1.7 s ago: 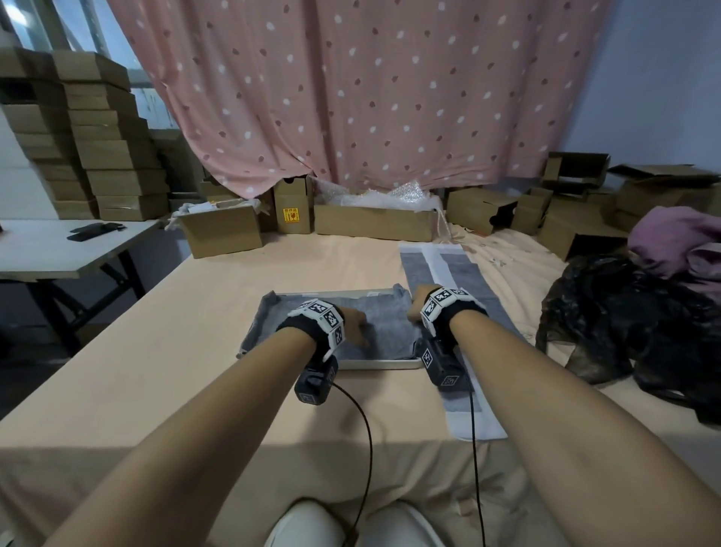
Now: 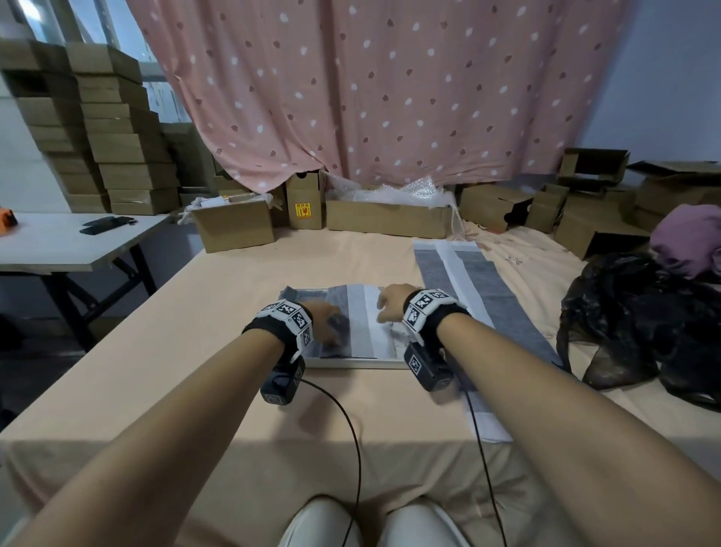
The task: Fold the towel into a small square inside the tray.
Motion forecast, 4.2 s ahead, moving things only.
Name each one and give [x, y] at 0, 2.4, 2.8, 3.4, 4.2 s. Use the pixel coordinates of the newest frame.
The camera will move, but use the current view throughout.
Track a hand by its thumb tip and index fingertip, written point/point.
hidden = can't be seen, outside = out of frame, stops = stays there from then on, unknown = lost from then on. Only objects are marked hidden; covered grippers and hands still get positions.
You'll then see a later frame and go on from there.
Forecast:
small gray and white towel: [356, 323] [336, 323] [344, 306] [353, 319] [354, 316]
left hand: [336, 339]/[336, 320] [308, 329]/[312, 316] [304, 335]/[312, 319] [310, 328]/[331, 321] [311, 317]/[319, 319]
right hand: [375, 320]/[385, 317] [363, 284]/[353, 298] [321, 316]/[324, 313] [398, 334]/[381, 318] [406, 350]/[367, 310]

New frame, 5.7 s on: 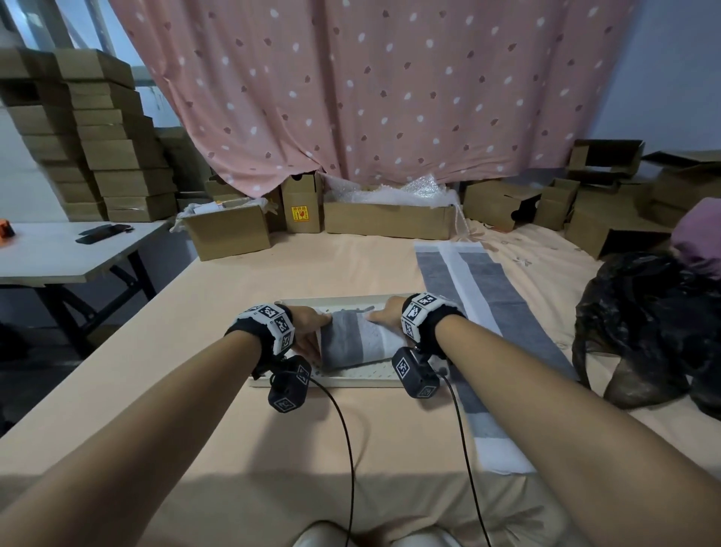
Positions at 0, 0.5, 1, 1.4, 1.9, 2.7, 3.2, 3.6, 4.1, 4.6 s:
small gray and white towel: [358, 339] [350, 341] [359, 341] [350, 351] [352, 348] [357, 346] [359, 346] [362, 347] [357, 283] [349, 310]
left hand: [329, 316]/[324, 342] [315, 327]/[303, 337] [338, 358]/[335, 337] [336, 365]/[334, 346] [335, 367]/[336, 336] [335, 369]/[328, 337] [332, 369]/[327, 340] [343, 355]/[324, 347] [339, 299]/[337, 288] [345, 282]/[347, 278]
right hand: [366, 313]/[393, 329] [382, 310]/[394, 304] [367, 323]/[389, 319] [353, 372]/[353, 340] [364, 365]/[362, 330] [381, 363]/[368, 318] [398, 359]/[368, 323] [395, 333]/[368, 318] [363, 271]/[375, 288] [348, 265]/[356, 291]

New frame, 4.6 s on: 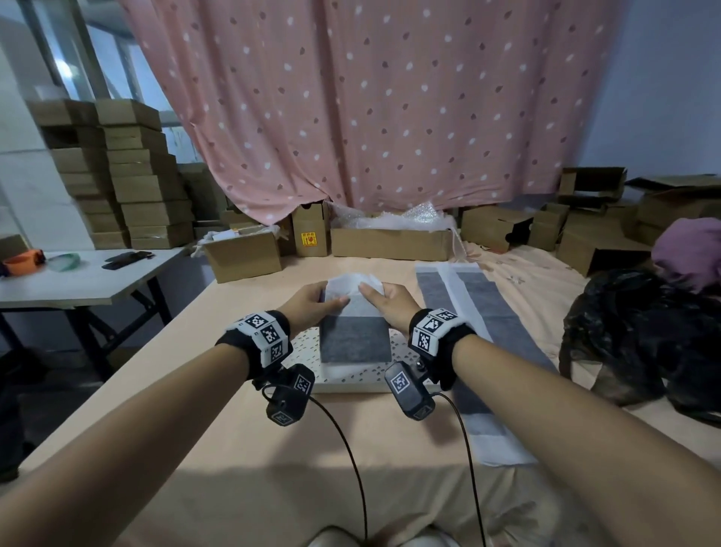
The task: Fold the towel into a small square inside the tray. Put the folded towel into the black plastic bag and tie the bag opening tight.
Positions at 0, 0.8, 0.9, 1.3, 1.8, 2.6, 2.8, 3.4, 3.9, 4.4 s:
small gray and white towel: [354, 321] [347, 299] [348, 302] [353, 308] [357, 297] [366, 309] [371, 310] [502, 294] [695, 361] [694, 415]
black plastic bag: [642, 338] [642, 338] [642, 338] [642, 338] [642, 338] [642, 338] [642, 338] [642, 338] [618, 317] [627, 327]
left hand: [350, 297]/[352, 294] [335, 321]/[334, 303] [333, 327]/[333, 308] [339, 297]/[336, 291] [339, 290]/[337, 281] [339, 328]/[344, 312] [362, 302]/[357, 293] [458, 285]/[451, 284] [632, 407]/[611, 388] [604, 331]/[596, 327]
right hand: [352, 282]/[360, 305] [368, 328]/[369, 317] [372, 331]/[372, 319] [375, 330]/[374, 318] [379, 280]/[378, 280] [373, 308]/[378, 298] [376, 300]/[382, 296] [511, 285]/[514, 291] [691, 348]/[692, 353] [688, 404]/[670, 401]

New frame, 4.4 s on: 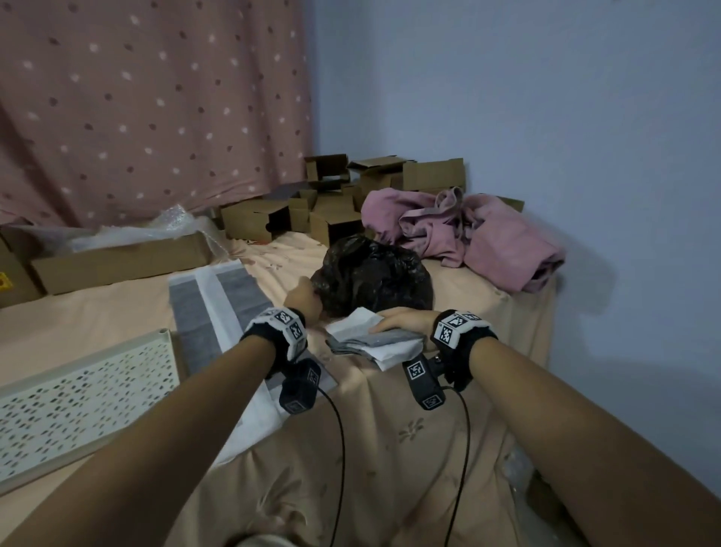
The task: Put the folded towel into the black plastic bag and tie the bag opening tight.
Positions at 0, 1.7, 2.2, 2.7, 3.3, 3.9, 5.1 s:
small gray and white towel: [373, 338] [355, 285] hidden hidden hidden hidden hidden
black plastic bag: [374, 280] [356, 272] [359, 288] [320, 299] [342, 305] [336, 306] [338, 295]
left hand: [315, 295]/[312, 293] [309, 282]/[303, 285] [295, 283]/[288, 289] [274, 305]/[266, 307] [269, 361]/[292, 333] [288, 398]/[321, 372] [270, 282]/[277, 277]
right hand: [365, 333]/[362, 334] [366, 274]/[369, 277] [330, 298]/[351, 279] [329, 295]/[327, 292] [415, 335]/[405, 322] [388, 354]/[383, 354] [384, 265]/[373, 263]

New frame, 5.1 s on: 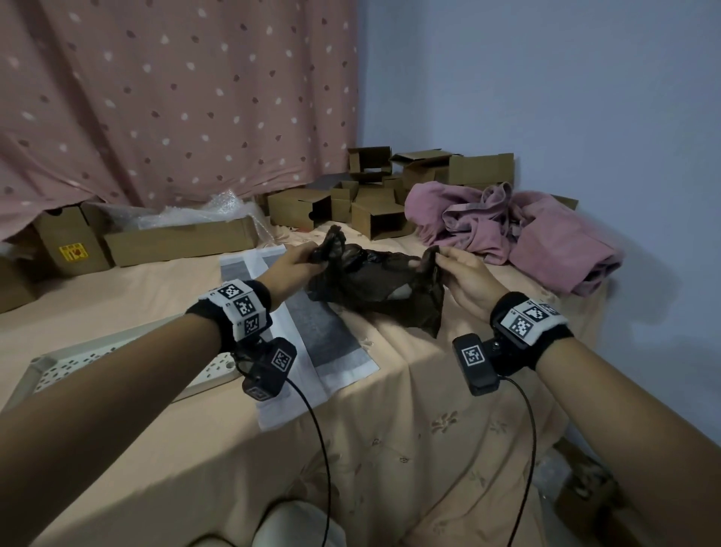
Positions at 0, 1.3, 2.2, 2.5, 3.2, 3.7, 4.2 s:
black plastic bag: [377, 284] [374, 285] [360, 299] [354, 305] [361, 306] [359, 300] [349, 300]
left hand: [323, 265]/[329, 261] [380, 235]/[377, 237] [361, 249]/[367, 266] [367, 262]/[363, 282] [361, 254]/[355, 253] [348, 249]/[345, 240] [342, 263]/[342, 253]
right hand: [434, 255]/[424, 252] [374, 245]/[382, 233] [364, 260]/[353, 258] [365, 275]/[356, 278] [347, 277]/[336, 263] [355, 253]/[335, 223] [347, 236]/[340, 219]

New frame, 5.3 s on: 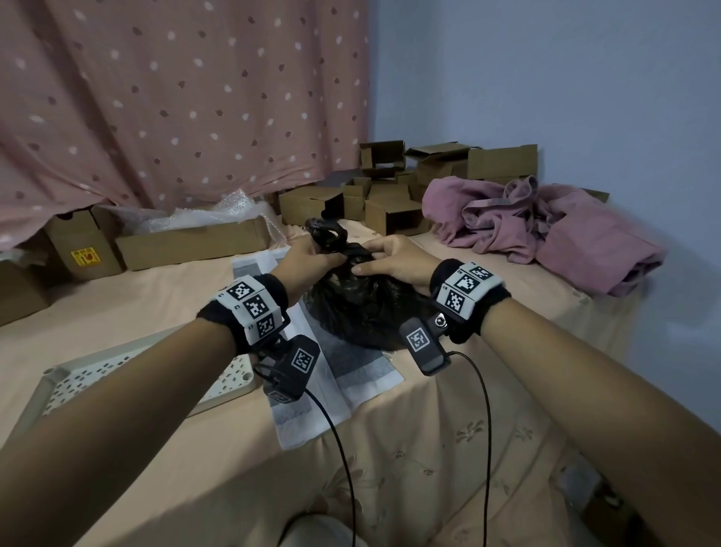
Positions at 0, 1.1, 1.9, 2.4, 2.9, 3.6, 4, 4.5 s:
black plastic bag: [363, 305] [364, 307] [371, 308] [378, 297] [382, 292] [385, 317] stops
left hand: [346, 256]/[352, 245] [358, 259]/[362, 244] [354, 239]/[358, 241] [330, 221]/[321, 245] [285, 239]/[280, 252] [303, 310]/[282, 324] [325, 287]/[293, 307] [367, 352]/[376, 284]
right hand: [354, 273]/[348, 260] [365, 258]/[350, 255] [365, 244]/[363, 247] [407, 232]/[418, 243] [443, 256]/[470, 254] [460, 305]/[462, 293] [457, 314]/[454, 301] [390, 341]/[381, 275]

